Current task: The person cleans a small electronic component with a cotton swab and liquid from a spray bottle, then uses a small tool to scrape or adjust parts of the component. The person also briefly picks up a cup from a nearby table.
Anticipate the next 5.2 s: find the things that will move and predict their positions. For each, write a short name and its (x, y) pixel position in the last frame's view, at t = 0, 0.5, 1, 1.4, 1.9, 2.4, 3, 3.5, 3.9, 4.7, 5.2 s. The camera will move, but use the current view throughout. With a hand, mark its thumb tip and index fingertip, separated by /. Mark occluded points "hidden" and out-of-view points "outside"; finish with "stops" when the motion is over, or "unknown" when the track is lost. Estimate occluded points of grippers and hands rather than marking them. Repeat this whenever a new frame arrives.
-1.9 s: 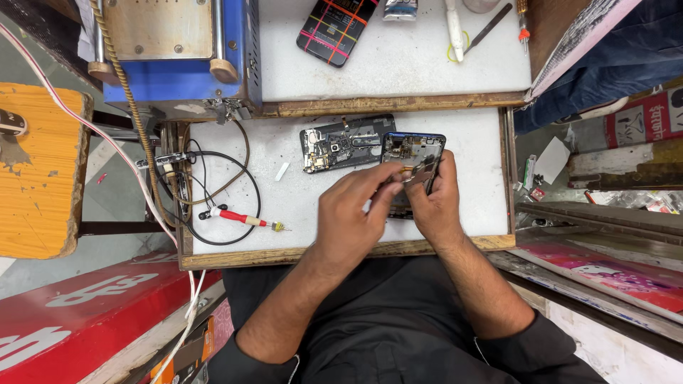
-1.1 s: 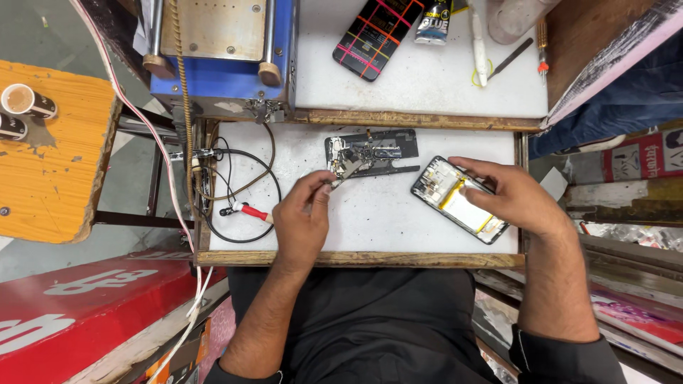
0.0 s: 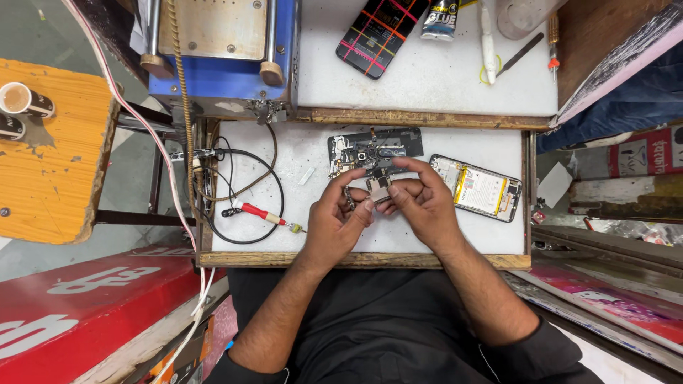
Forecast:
small phone circuit board: (375, 187) (374, 187) (370, 186) (372, 190) (370, 180) (376, 183) (379, 183) (378, 183) (373, 181) (366, 170) (366, 174)
left hand: (370, 205)/(362, 173) (370, 202)/(366, 176) (365, 202)/(367, 176) (370, 205)/(370, 178) (362, 198)/(364, 169) (371, 206)/(376, 183) (373, 208)/(376, 191) (372, 209)/(374, 192) (366, 203)/(368, 188) (350, 191)/(349, 177) (348, 194)/(340, 165)
right hand: (394, 191)/(396, 162) (382, 194)/(383, 181) (380, 194)/(379, 183) (391, 194)/(384, 190) (378, 197)/(380, 179) (383, 190)/(387, 177) (383, 193)/(392, 178) (393, 192)/(393, 176) (401, 184)/(392, 174) (414, 177)/(413, 164) (403, 182)/(405, 169)

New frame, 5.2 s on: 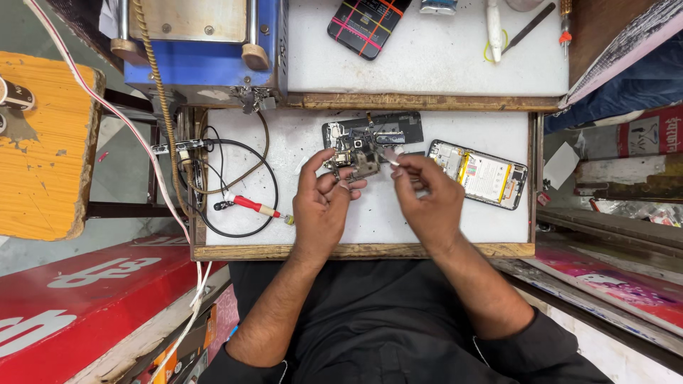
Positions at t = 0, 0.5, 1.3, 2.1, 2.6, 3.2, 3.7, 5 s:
small phone circuit board: (361, 162) (365, 167) (404, 179) (396, 187) (405, 174) stops
flat silver metal shield plate: hidden hidden (393, 186) hidden hidden hidden hidden (390, 167)
left hand: (343, 184)/(334, 154) (345, 185)/(339, 160) (381, 189)/(377, 178) (382, 185)/(378, 177) (394, 195)/(390, 179) (397, 188)/(393, 179) (395, 188)/(390, 173) (390, 188)/(380, 179)
right hand: (400, 170)/(402, 157) (394, 177)/(398, 145) (421, 172)/(388, 145) (411, 180)/(385, 153) (425, 164)/(402, 144) (412, 177)/(398, 145) (409, 175)/(396, 147) (408, 167)/(395, 144)

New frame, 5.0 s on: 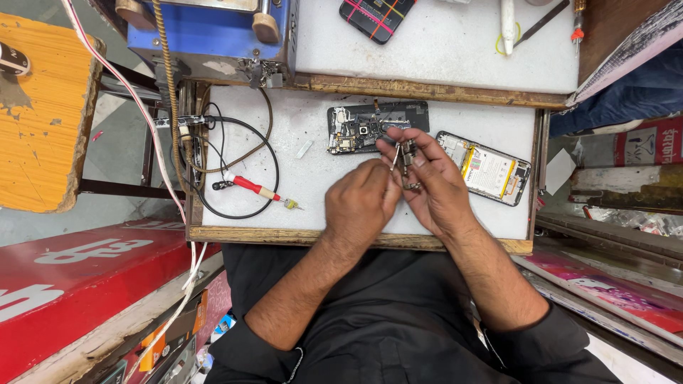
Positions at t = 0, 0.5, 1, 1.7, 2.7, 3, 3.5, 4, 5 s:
small phone circuit board: (408, 161) (414, 159) (413, 178) (405, 186) (399, 184) (370, 168) (376, 175) (383, 179) (378, 181)
flat silver metal shield plate: (396, 156) (371, 138) (346, 121) stops
left hand: (395, 178)/(385, 168) (341, 150)/(338, 149) (376, 193)/(373, 168) (390, 206)/(382, 174) (384, 202)/(374, 173) (359, 181)/(360, 172) (365, 192)/(341, 147) (365, 190)/(364, 180) (361, 190)/(361, 183)
right hand: (415, 156)/(402, 133) (431, 150)/(411, 127) (452, 144)/(401, 144) (445, 142)/(395, 154) (445, 149)/(378, 148) (414, 172)/(374, 154) (401, 178)/(387, 169) (408, 171)/(400, 181) (403, 176)/(397, 185)

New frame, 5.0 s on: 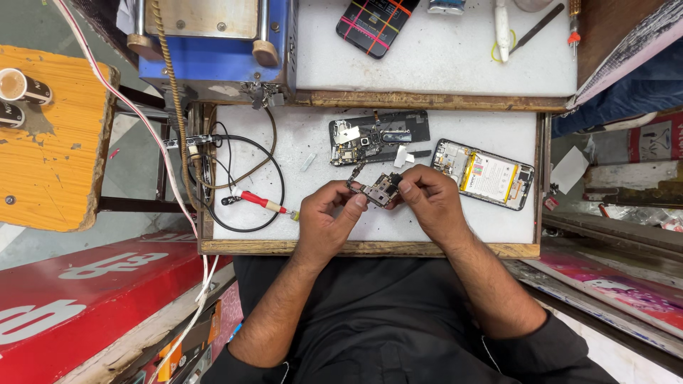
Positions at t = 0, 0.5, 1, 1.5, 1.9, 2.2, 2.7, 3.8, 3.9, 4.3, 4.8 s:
small phone circuit board: (379, 189) (376, 187) (380, 186) (401, 179) (395, 186) (375, 196) (389, 197) stops
white toothbrush: (502, 28) (502, 28) (502, 28) (502, 28) (502, 28) (502, 28) outside (302, 180) (303, 183) (306, 180) (339, 166)
clear spray bottle: (533, 4) (533, 4) (533, 4) (533, 4) (533, 4) (533, 4) (533, 4) (533, 4) (533, 4) outside (466, 36)
red-handled probe tool: (268, 204) (268, 204) (268, 204) (268, 204) (268, 204) (270, 206) (272, 180) (266, 184) stops
left hand: (362, 198)/(363, 191) (371, 204)/(370, 200) (373, 204)/(372, 194) (414, 243)/(408, 212) (296, 204)/(287, 191) (264, 217)/(260, 198) (281, 189)/(268, 168) (313, 180)/(328, 184) (311, 181)/(329, 183) (315, 180)/(336, 182) (345, 175)/(353, 166)
right hand: (403, 184)/(398, 192) (399, 187)/(402, 179) (400, 185)/(399, 175) (439, 171)/(396, 144) (409, 169)/(390, 160) (381, 197)/(381, 171) (508, 71)/(518, 49) (472, 95)/(505, 58) (555, 15)/outside outside (464, 48)/outside

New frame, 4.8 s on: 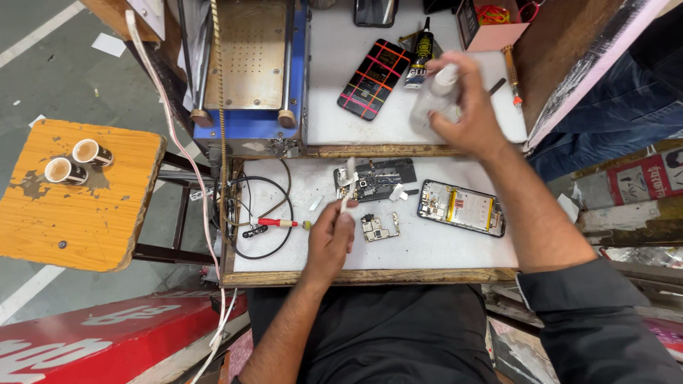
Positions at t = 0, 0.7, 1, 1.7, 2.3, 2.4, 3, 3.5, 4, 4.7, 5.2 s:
small phone circuit board: (379, 227) (379, 227) (379, 227) (379, 227) (379, 227) (379, 227) (379, 227) (379, 227) (369, 232) (395, 229) (398, 223)
white toothbrush: (346, 197) (410, 99) (418, 97) (426, 96) (424, 95) (423, 94) (390, 144) (307, 241) (323, 241) (367, 219) (381, 241)
clear spray bottle: (435, 103) (446, 99) (446, 99) (440, 93) (441, 94) (442, 93) (464, 72) (478, 66) stops
left hand: (350, 212)/(356, 206) (406, 128)/(404, 107) (423, 125)/(415, 95) (433, 120)/(418, 85) (430, 116)/(415, 85) (430, 117)/(415, 86) (393, 163)/(388, 130) (308, 266)/(304, 238) (325, 267)/(321, 241) (374, 242)/(368, 217) (372, 282)/(378, 243)
right hand: (436, 112)/(451, 58) (441, 89)/(451, 70) (439, 94)/(474, 48) (426, 111)/(450, 59) (423, 108)/(450, 63) (424, 108)/(451, 64) (444, 81)/(499, 34) (443, 164)/(465, 135) (372, 242)/(356, 211) (422, 202)/(383, 195) (419, 198)/(386, 179)

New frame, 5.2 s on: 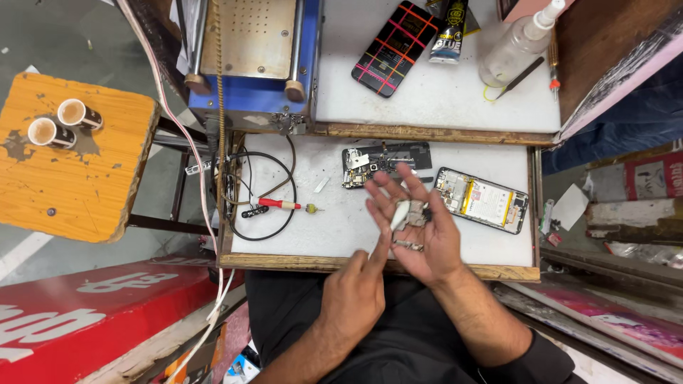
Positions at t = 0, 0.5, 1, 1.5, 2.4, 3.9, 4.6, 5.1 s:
small phone circuit board: (412, 220) (417, 216) (413, 214) (414, 213) (426, 221) (436, 199) (436, 208) (424, 217)
white toothbrush: (390, 235) (398, 228) (415, 224) (414, 224) (408, 242) (413, 240) (401, 227) (398, 236)
left hand: (376, 275)/(386, 236) (386, 273)/(392, 230) (410, 277)/(405, 230) (411, 278)/(404, 231) (395, 280)/(404, 232) (402, 283)/(410, 241) (389, 272)/(396, 232) (384, 273)/(391, 233)
right hand: (435, 192)/(400, 168) (439, 189)/(404, 163) (443, 188)/(410, 160) (447, 194)/(415, 159) (458, 191)/(414, 163) (472, 180)/(453, 163) (477, 187)/(446, 157) (452, 196)/(417, 169)

